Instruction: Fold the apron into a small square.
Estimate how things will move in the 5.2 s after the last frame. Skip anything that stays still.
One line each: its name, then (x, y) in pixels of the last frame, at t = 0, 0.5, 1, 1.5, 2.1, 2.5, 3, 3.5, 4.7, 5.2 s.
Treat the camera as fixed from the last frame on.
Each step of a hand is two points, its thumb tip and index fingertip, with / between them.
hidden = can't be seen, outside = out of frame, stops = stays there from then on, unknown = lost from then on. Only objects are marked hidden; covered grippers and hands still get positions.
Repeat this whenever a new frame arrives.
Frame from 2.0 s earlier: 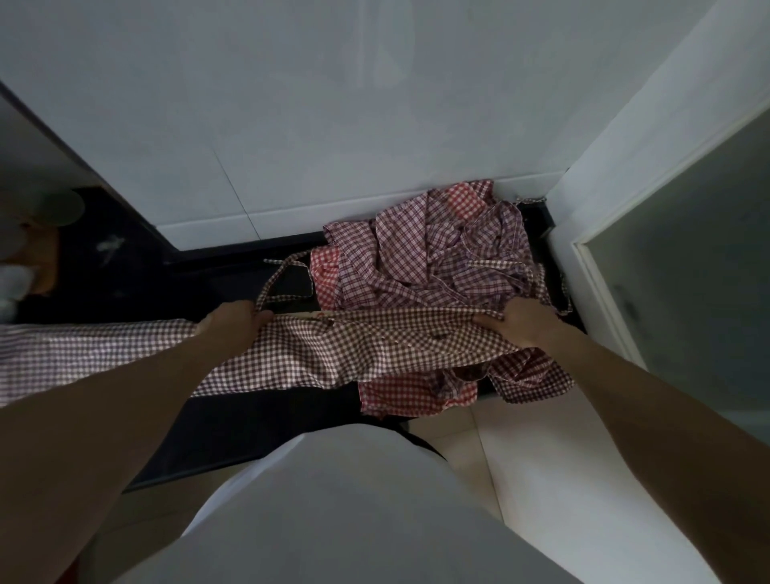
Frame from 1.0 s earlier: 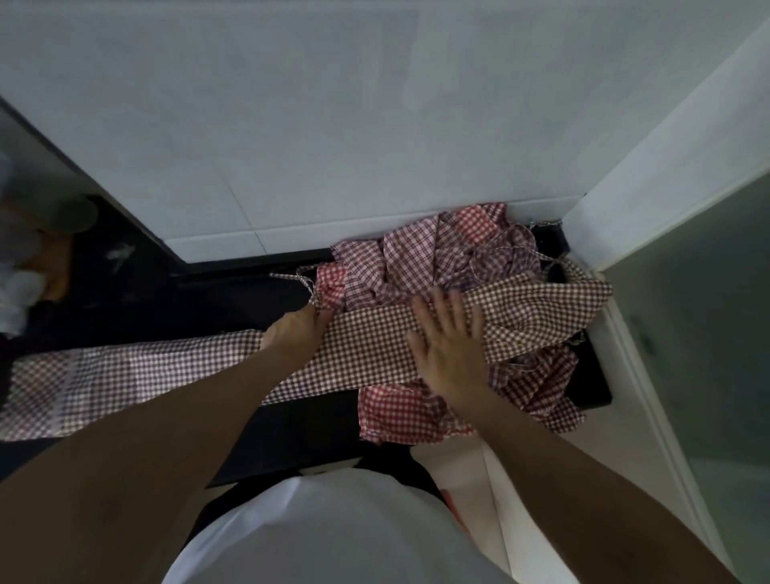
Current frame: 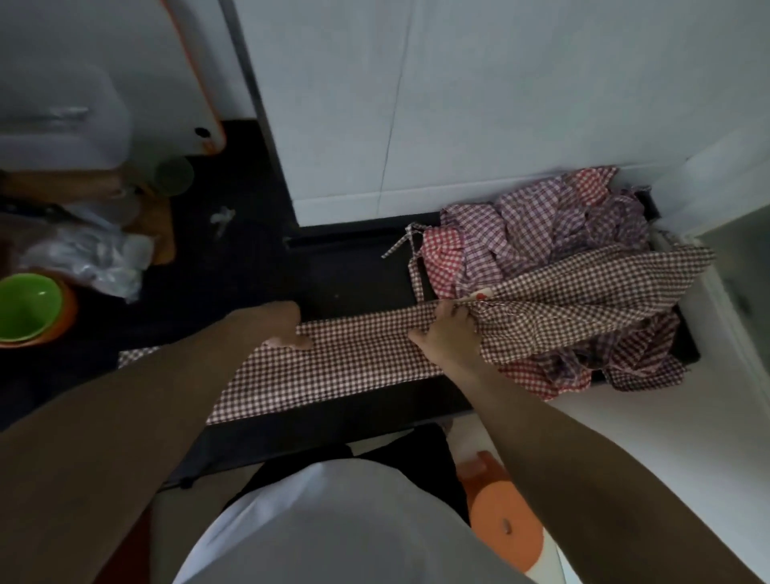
brown and white checkered apron: (403, 346) (411, 344) (429, 341) (444, 340) (445, 339) (443, 339) (433, 340) (448, 340) (469, 342) (487, 338)
right hand: (409, 332)/(441, 309) (276, 363)/(309, 345) (275, 370)/(309, 345) (273, 370)/(293, 351) (281, 362)/(292, 355) (269, 375)/(272, 358) (258, 375)/(267, 353) (263, 390)/(276, 354) (325, 360)/(338, 344) (340, 358)/(347, 346)

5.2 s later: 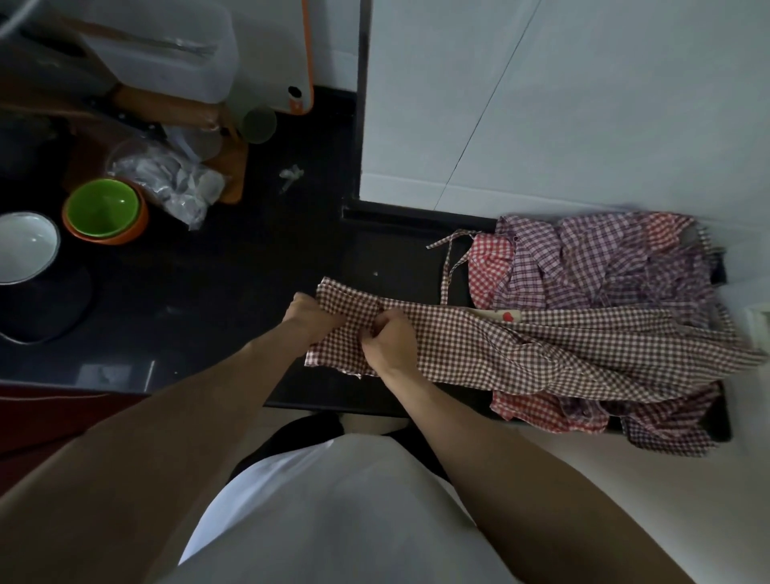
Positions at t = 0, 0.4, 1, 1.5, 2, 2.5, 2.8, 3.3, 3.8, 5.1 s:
brown and white checkered apron: (511, 352) (515, 353) (542, 353) (540, 353) (570, 356) (581, 355) (585, 354) (594, 360) (585, 364) (557, 356)
left hand: (344, 317)/(314, 310) (349, 321)/(323, 310) (394, 328)/(383, 320) (407, 322)/(383, 330) (464, 320)/(435, 329) (457, 348)/(450, 354) (500, 347)/(472, 344) (501, 326)/(483, 313) (544, 336)/(497, 327) (538, 348)/(524, 345)
right hand: (364, 331)/(373, 322) (356, 328)/(355, 335) (406, 336)/(398, 329) (428, 333)/(441, 330) (459, 318)/(442, 330) (484, 329)/(510, 320) (500, 332)/(501, 322) (508, 323)/(510, 324) (535, 320)/(519, 323) (539, 384)/(544, 359)

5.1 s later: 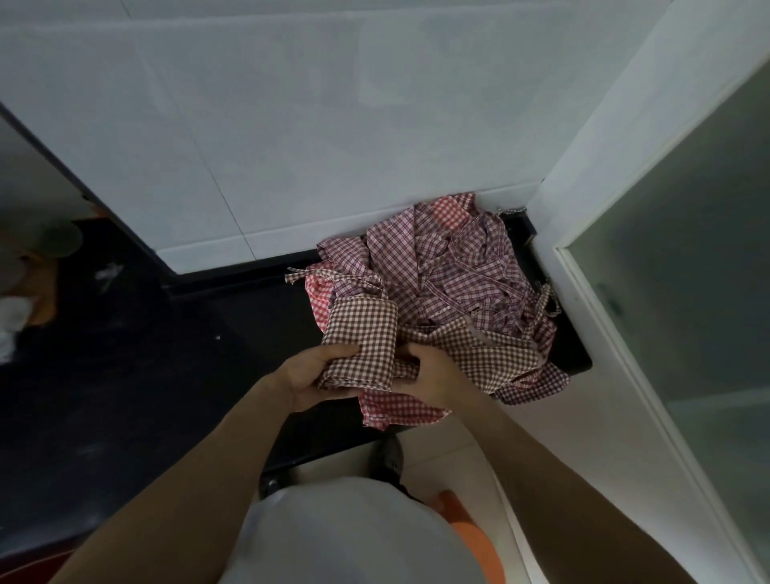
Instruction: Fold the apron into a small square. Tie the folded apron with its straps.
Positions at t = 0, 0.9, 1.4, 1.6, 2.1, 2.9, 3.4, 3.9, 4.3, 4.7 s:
brown and white checkered apron: (391, 352) (390, 368) (378, 364) (375, 364) (385, 354) (375, 343) (375, 320) (394, 296) (402, 272) (406, 270)
left hand: (360, 351)/(361, 352) (370, 375)/(349, 369) (346, 358)/(323, 342) (341, 349)/(326, 342) (356, 365)/(345, 337) (361, 355)/(348, 338) (349, 302)/(336, 272) (391, 277)/(389, 243) (375, 225)/(376, 223) (373, 221)/(395, 235)
right hand: (381, 384)/(391, 358) (391, 371)/(392, 368) (404, 400)/(413, 368) (417, 405)/(429, 388) (430, 386)/(428, 374) (386, 284)/(384, 277) (427, 279)/(440, 255) (395, 276)/(397, 236) (412, 232)/(412, 218) (415, 256)/(408, 227)

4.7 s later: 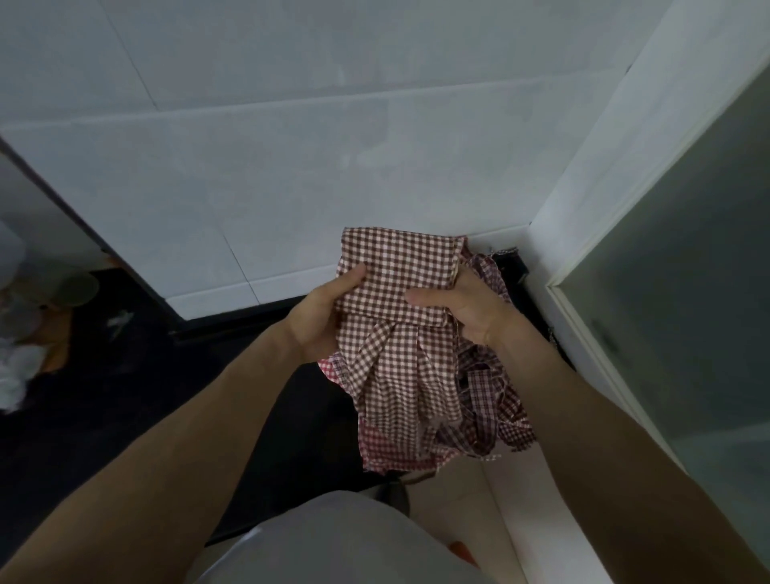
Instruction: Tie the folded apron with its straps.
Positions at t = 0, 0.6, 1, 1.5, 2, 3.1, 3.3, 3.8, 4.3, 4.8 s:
brown and white checkered apron: (399, 313) (407, 317) (394, 325) (393, 314) (406, 292) (396, 292) (395, 295) (382, 289) (387, 267) (408, 276)
left hand: (367, 270)/(389, 280) (379, 303)/(396, 306) (365, 272)/(391, 295) (365, 270)/(381, 284) (396, 311)/(384, 293) (392, 317)/(409, 311) (379, 314)/(397, 312) (383, 289)/(383, 310) (360, 287)/(362, 258) (371, 291)/(370, 255)
right hand: (407, 300)/(401, 273) (424, 295)/(430, 267) (423, 327)/(403, 291) (417, 301)/(404, 293) (432, 284)/(417, 285) (407, 320)/(417, 280) (411, 317)/(415, 284) (418, 334)/(394, 291) (399, 263)/(369, 279) (428, 279)/(418, 269)

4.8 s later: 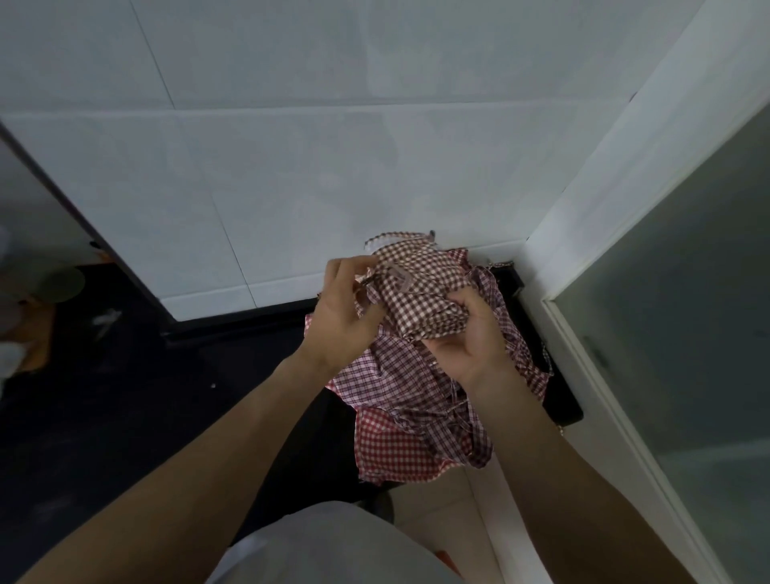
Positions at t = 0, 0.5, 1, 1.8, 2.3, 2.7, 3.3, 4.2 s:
brown and white checkered apron: (417, 289) (424, 287) (421, 295) (376, 301) (375, 334) (379, 328) (393, 333) (396, 350)
left hand: (379, 301)/(379, 266) (374, 293)/(372, 285) (392, 298)/(392, 321) (375, 310)/(363, 322) (384, 337)/(364, 340) (387, 326)/(362, 337) (376, 305)/(367, 343) (382, 292)/(379, 324)
right hand: (438, 293)/(426, 282) (452, 312)/(444, 286) (447, 325)/(450, 294) (409, 308)/(429, 276) (372, 284)/(376, 284) (363, 282)/(368, 261) (413, 257)/(420, 252) (344, 297)/(348, 266)

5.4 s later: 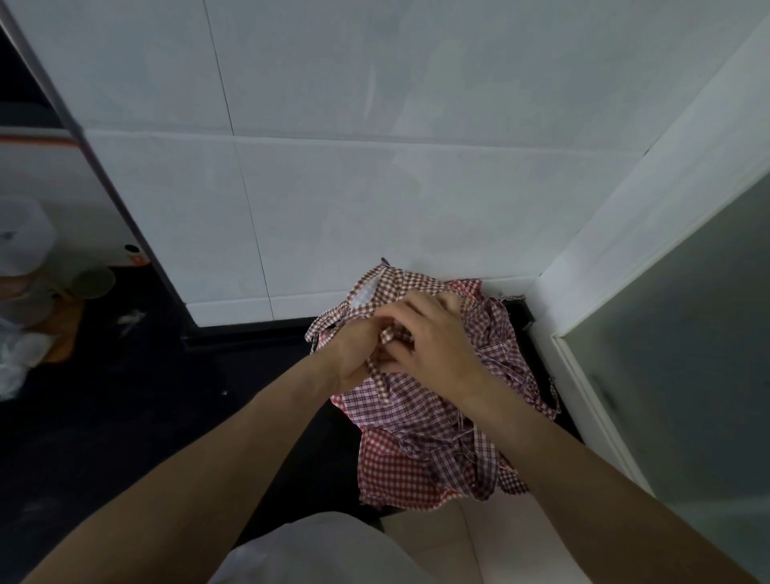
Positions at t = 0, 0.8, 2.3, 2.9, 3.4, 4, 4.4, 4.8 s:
brown and white checkered apron: (387, 307) (424, 327) (413, 336) (406, 360) (391, 398) (383, 414) stops
left hand: (396, 316)/(415, 333) (389, 315)/(405, 322) (356, 327)/(367, 324) (380, 337)/(378, 341) (383, 382)/(377, 396) (390, 400)/(386, 409) stops
right hand: (385, 341)/(380, 313) (457, 291)/(454, 295) (417, 321)/(440, 311) (409, 344)/(434, 342) (387, 379)/(414, 374) (427, 403)/(423, 419) (444, 381)/(445, 387) (428, 412)/(426, 430)

